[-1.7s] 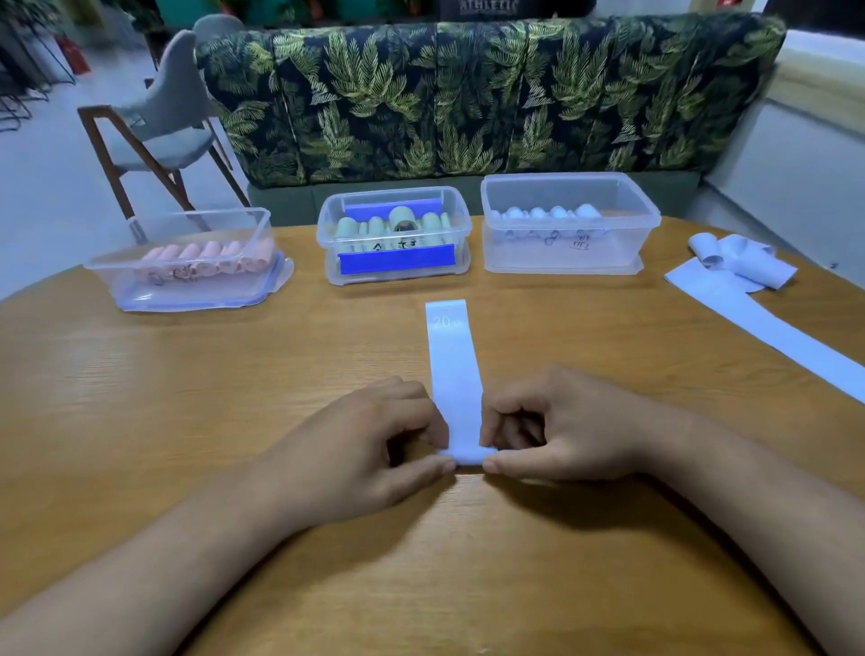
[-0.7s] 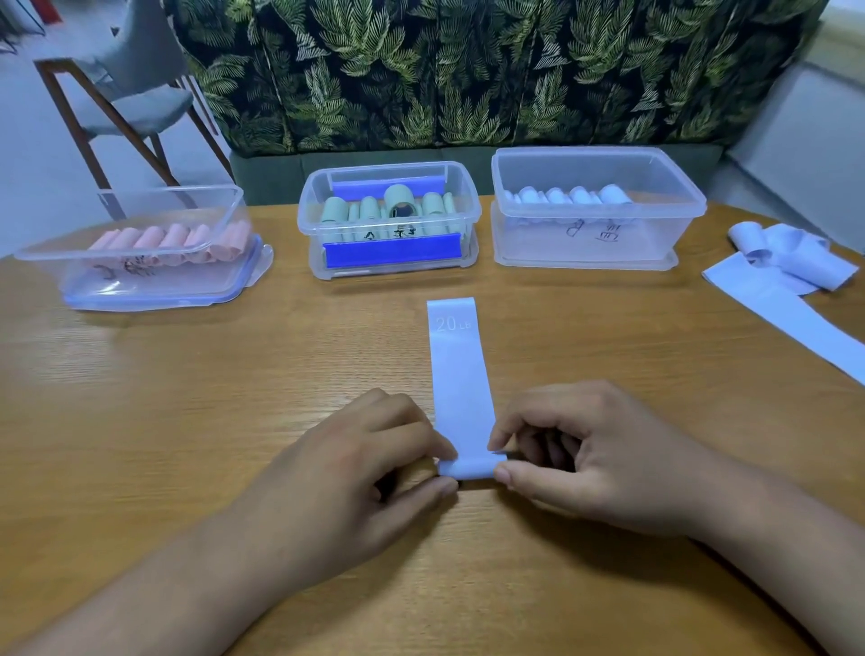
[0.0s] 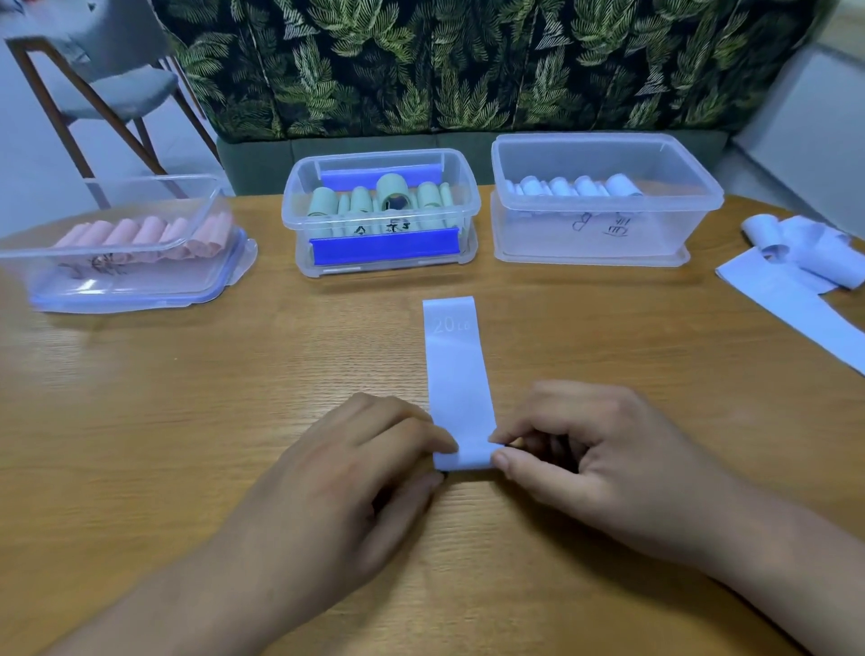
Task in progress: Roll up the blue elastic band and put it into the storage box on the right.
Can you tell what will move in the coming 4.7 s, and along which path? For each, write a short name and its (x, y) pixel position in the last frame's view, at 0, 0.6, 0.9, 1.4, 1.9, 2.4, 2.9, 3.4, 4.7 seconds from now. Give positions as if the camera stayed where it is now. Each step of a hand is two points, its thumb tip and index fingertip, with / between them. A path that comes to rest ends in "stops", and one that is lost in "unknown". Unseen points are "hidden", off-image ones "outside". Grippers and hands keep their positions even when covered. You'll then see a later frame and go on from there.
light blue elastic band: (458, 387) (456, 375) (455, 366) (454, 360) (455, 341) (451, 333) (451, 325) (449, 321) (488, 322)
left hand: (432, 473)/(446, 450) (432, 474)/(445, 420) (431, 474)/(444, 408) (431, 464)/(449, 402) (453, 382)/(422, 370) (441, 371)/(441, 321) (426, 351)/(435, 332) (424, 350)/(437, 315) (498, 335)/(468, 263)
right hand: (504, 459)/(503, 461) (527, 435)/(506, 440) (527, 430)/(488, 411) (531, 417)/(498, 377) (504, 348)/(487, 352) (511, 359)/(485, 362) (504, 355)/(472, 334) (498, 361)/(469, 361) (499, 345)/(498, 307)

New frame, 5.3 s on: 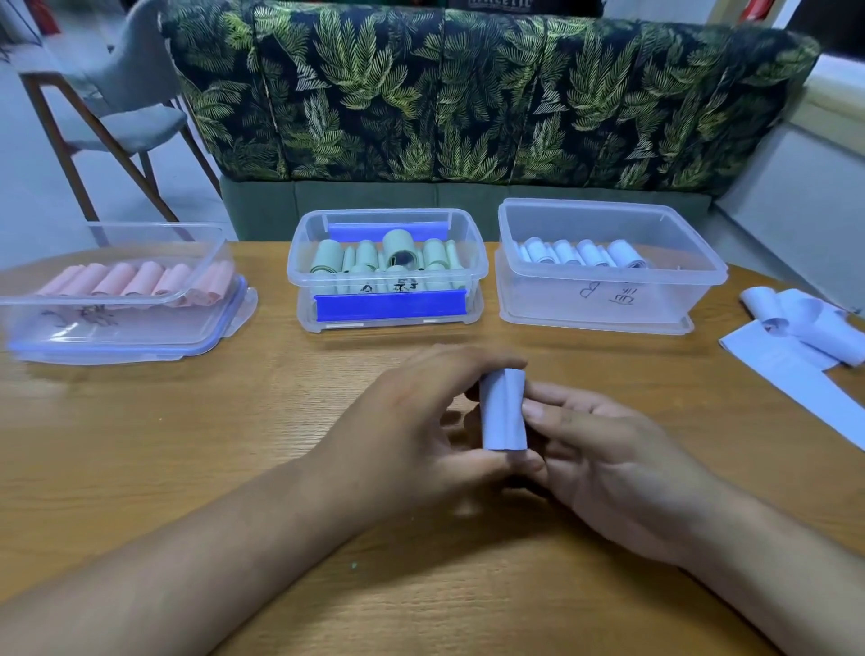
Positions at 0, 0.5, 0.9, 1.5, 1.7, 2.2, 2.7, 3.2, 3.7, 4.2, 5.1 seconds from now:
light blue elastic band: (503, 410) (489, 413) (508, 419) (510, 394) (564, 293) (543, 248) (525, 282) stops
light blue elastic band: (802, 383) (802, 383) (802, 383) (802, 383) (802, 383) (802, 383) hidden hidden hidden (800, 358) outside
left hand: (536, 459)/(522, 364) (491, 449)/(482, 374) (513, 444)/(504, 378) (507, 437)/(490, 345) (477, 389)/(454, 308) (460, 379)/(451, 313) (461, 382)/(456, 320) (465, 388)/(456, 322) (467, 390)/(459, 325) (496, 460)/(520, 402) (457, 439)/(474, 387)
right hand: (515, 412)/(476, 397) (498, 422)/(480, 404) (503, 437)/(510, 410) (521, 411)/(511, 383) (577, 303)/(562, 281) (539, 256)/(560, 247) (518, 295)/(542, 289) (541, 266)/(556, 261) (539, 260)/(567, 258) (787, 356)/(760, 360) (593, 439)/(585, 380)

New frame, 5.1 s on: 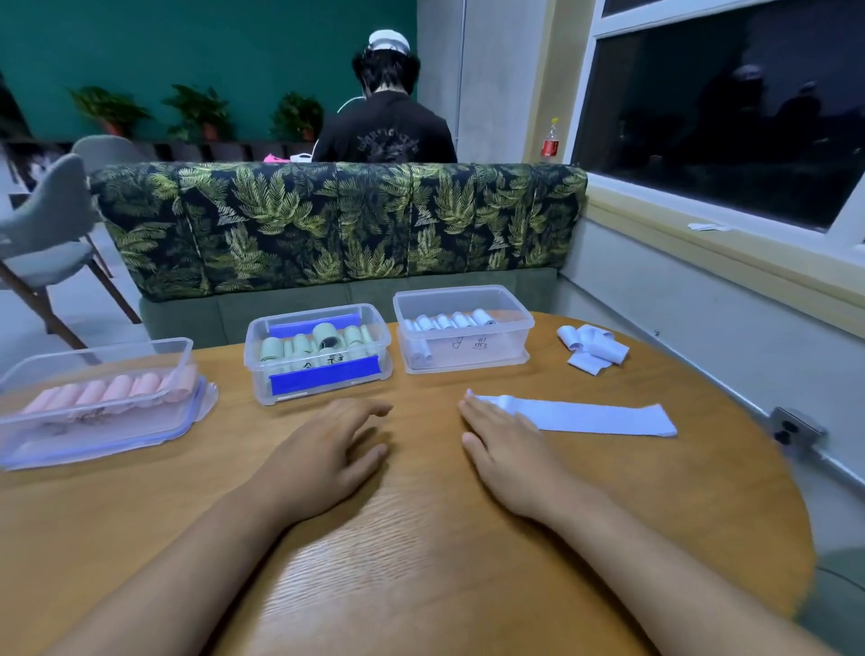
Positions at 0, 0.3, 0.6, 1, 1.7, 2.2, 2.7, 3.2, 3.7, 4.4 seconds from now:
light blue elastic band: (581, 417) (454, 449) (448, 518) (448, 529) (423, 576) (433, 623) (429, 630) stops
left hand: (383, 446)/(389, 411) (330, 462)/(341, 435) (306, 535)/(330, 500) (359, 550)/(362, 549) (413, 620)/(403, 593) (394, 647)/(394, 639) (402, 650)/(401, 628) (396, 633)/(401, 631) (399, 643)/(403, 632) (403, 639)/(408, 612)
right hand: (468, 431)/(460, 398) (370, 504)/(347, 467) (397, 544)/(363, 545) (468, 455)/(465, 433) (448, 499)/(416, 490) (467, 595)/(427, 571) (442, 644)/(432, 608) (442, 614)/(440, 613) (444, 629)/(440, 622) (444, 610)/(430, 604)

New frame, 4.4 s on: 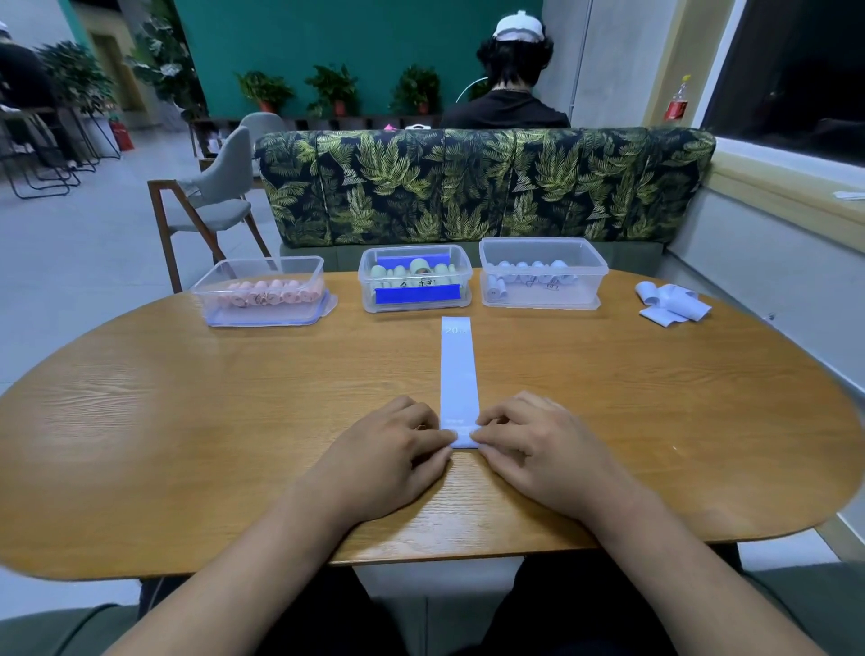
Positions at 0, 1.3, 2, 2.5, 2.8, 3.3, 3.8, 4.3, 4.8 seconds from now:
light blue elastic band: (459, 383) (459, 371) (459, 366) (458, 363) (457, 361) (456, 356) (455, 351) stops
left hand: (452, 450)/(458, 443) (442, 439)/(458, 409) (430, 377)/(438, 372) (437, 367)/(451, 368) (437, 366)/(446, 368) (437, 370)/(447, 371) (445, 396)/(450, 392) (443, 379)/(445, 383) (443, 385)/(446, 378)
right hand: (484, 444)/(474, 442) (508, 435)/(469, 420) (471, 413)/(479, 414) (467, 404)/(472, 404) (466, 407)/(474, 406) (470, 394)/(468, 397) (469, 390)/(477, 384) (474, 391)/(479, 381) (475, 376)/(476, 382)

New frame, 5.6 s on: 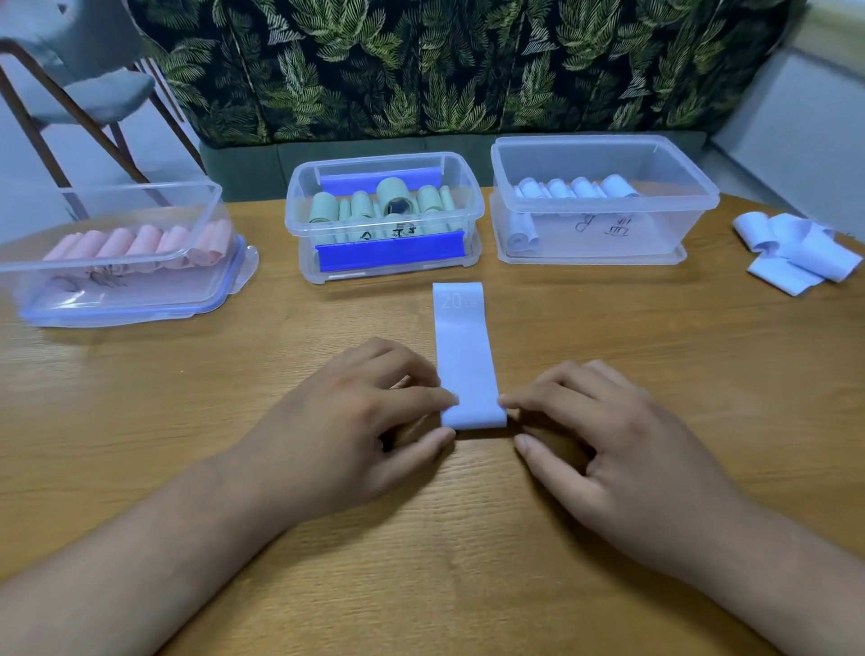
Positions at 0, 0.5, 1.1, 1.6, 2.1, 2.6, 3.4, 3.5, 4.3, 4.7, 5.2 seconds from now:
light blue elastic band: (466, 360) (464, 355) (466, 346) (461, 340) (462, 328) (463, 319) (464, 306) (467, 304) (489, 298) (530, 309) (534, 310)
left hand: (447, 430)/(452, 403) (442, 411)/(446, 363) (430, 404)/(450, 375) (430, 403)/(445, 362) (431, 402)/(441, 326) (435, 392)/(451, 335) (445, 385)/(467, 336) (443, 364)/(464, 326) (463, 296)/(470, 268) (499, 317)/(513, 276) (515, 311)/(513, 266)
right hand: (524, 441)/(507, 414) (523, 443)/(492, 415) (551, 402)/(518, 356) (521, 373)/(498, 378) (526, 361)/(491, 351) (529, 360)/(497, 341) (533, 365)/(487, 323) (538, 346)/(503, 301) (541, 339)/(524, 287) (532, 338)/(540, 299) (529, 347)/(528, 311)

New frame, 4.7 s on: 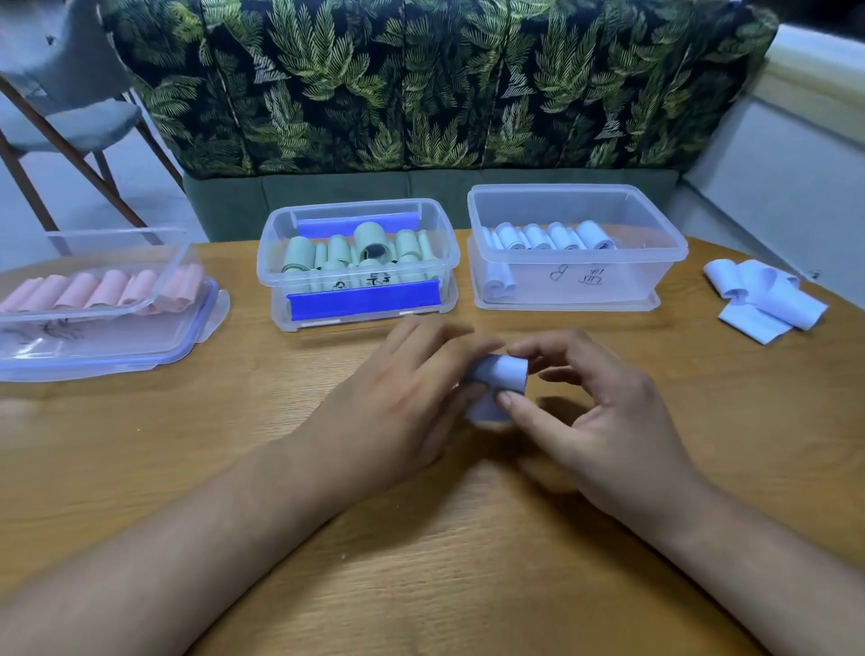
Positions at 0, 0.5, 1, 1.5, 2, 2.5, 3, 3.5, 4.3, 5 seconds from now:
light blue elastic band: (497, 381) (501, 386) (510, 385) (494, 400) (493, 395) (543, 182) (529, 267) (519, 273) (525, 277) (525, 277)
left hand: (471, 377)/(485, 334) (485, 377)/(483, 328) (512, 431)/(509, 330) (482, 424)/(487, 354) (485, 417)/(485, 353) (448, 365)/(441, 293) (454, 375)/(456, 303) (456, 379)/(460, 312) (458, 390)/(466, 321) (470, 423)/(491, 357)
right hand: (505, 398)/(512, 361) (502, 409)/(500, 372) (525, 376)/(464, 373) (512, 394)/(491, 385) (504, 396)/(498, 376) (547, 185)/(571, 171) (539, 265)/(544, 265) (537, 275)/(545, 272) (606, 189)/(601, 206) (759, 335)/(737, 353)

